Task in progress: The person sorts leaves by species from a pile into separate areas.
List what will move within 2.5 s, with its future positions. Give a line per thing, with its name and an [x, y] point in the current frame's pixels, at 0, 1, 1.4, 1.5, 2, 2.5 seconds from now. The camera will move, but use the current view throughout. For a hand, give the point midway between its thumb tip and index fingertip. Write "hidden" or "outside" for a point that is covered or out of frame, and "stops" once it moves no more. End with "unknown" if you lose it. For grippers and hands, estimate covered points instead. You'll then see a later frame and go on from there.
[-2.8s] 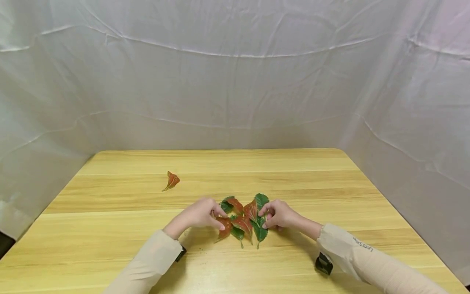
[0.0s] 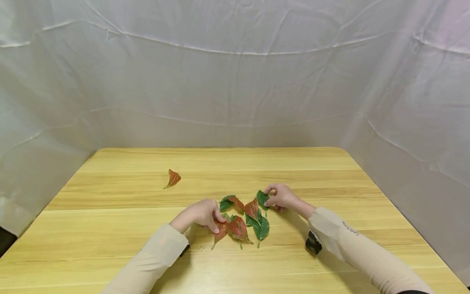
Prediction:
green leaf: [263, 199] [264, 198] [262, 195] [262, 194] [261, 183] [259, 178]
right hand: [266, 199] [265, 197] [264, 196] [264, 193] [263, 183] [262, 179]

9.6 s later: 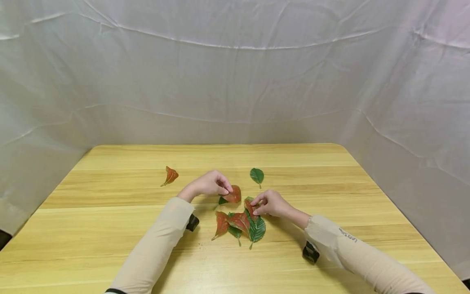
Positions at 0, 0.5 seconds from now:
red leaf: [234, 194] [222, 185]
left hand: [231, 193] [220, 184]

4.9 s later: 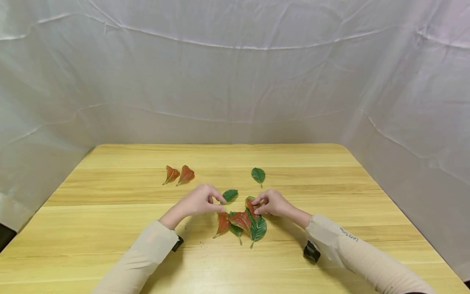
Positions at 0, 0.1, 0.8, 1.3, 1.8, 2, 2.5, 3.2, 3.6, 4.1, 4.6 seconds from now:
green leaf: [230, 196] [230, 196] [230, 196] [230, 196] [230, 196] [230, 196] [230, 196] [228, 197] [230, 197] [234, 187] [243, 183]
left hand: [227, 208] [228, 212] [224, 222] stops
right hand: [255, 210] [255, 210] [255, 209] [256, 204] [248, 190] [243, 188] [238, 187] [233, 192] [234, 190] [238, 184] [246, 180]

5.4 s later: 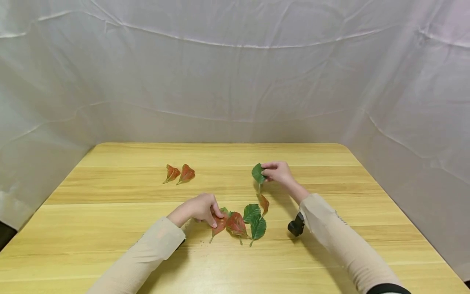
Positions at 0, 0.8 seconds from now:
green leaf: [258, 173] [273, 167]
right hand: [263, 170] [277, 164]

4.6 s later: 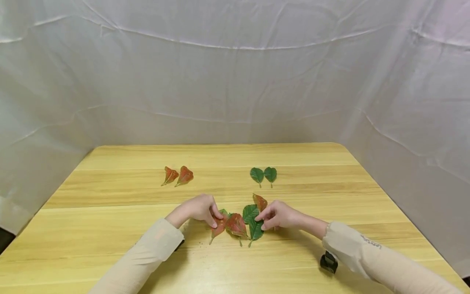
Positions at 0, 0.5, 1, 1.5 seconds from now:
left hand: [220, 223] [224, 216] [236, 197] [248, 194]

